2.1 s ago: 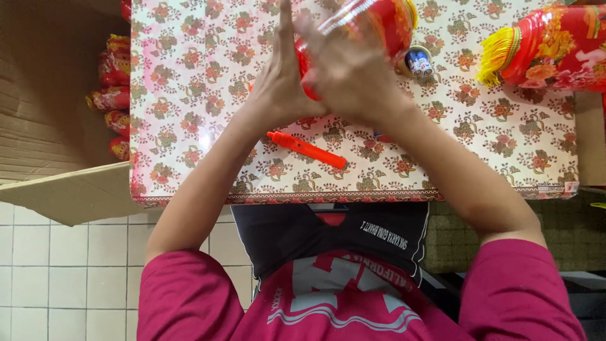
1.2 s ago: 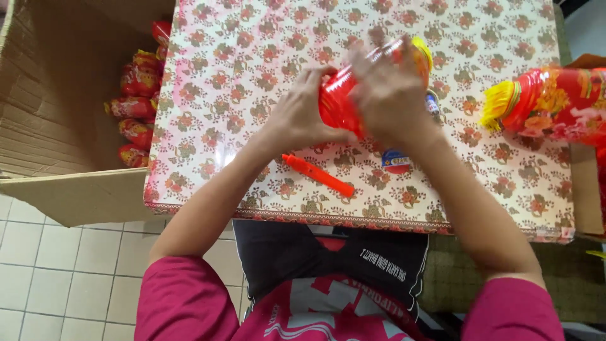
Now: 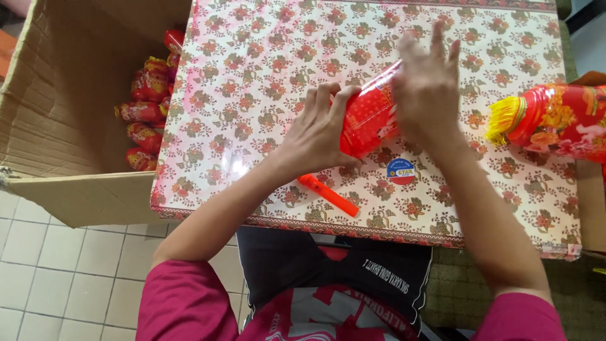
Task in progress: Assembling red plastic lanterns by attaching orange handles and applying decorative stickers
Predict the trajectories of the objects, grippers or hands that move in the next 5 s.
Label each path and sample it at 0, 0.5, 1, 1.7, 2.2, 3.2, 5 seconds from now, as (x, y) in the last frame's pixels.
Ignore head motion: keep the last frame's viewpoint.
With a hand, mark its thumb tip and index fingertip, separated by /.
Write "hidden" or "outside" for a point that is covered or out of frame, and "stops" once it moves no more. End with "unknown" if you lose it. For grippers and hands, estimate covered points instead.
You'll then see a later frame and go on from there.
red plastic lantern with yellow tassel: (383, 109) (385, 108) (383, 100) (390, 106) (385, 107) (388, 108) (403, 86)
left hand: (358, 169)/(354, 88) (363, 175)/(356, 88) (367, 154)/(346, 86) (369, 163)/(355, 86) (362, 167)/(360, 92) (362, 173)/(360, 88) (357, 128)/(340, 108)
right hand: (400, 73)/(408, 79) (402, 66)/(413, 36) (361, 109)/(368, 109) (366, 103)/(363, 75) (422, 72)/(420, 48) (412, 67)/(433, 28) (342, 102)/(343, 86)

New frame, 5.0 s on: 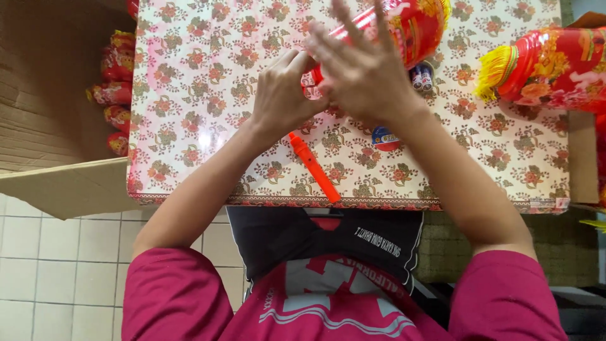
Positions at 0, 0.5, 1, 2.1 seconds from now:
red plastic lantern with yellow tassel: (383, 40) (383, 47) (379, 51) (327, 18)
left hand: (337, 93)/(317, 72) (345, 96)/(322, 68) (345, 97)/(330, 69) (289, 47)/(271, 18)
right hand: (318, 65)/(317, 46) (358, 46)/(352, 38) (434, 27)/(425, 48) (354, 84)/(332, 58)

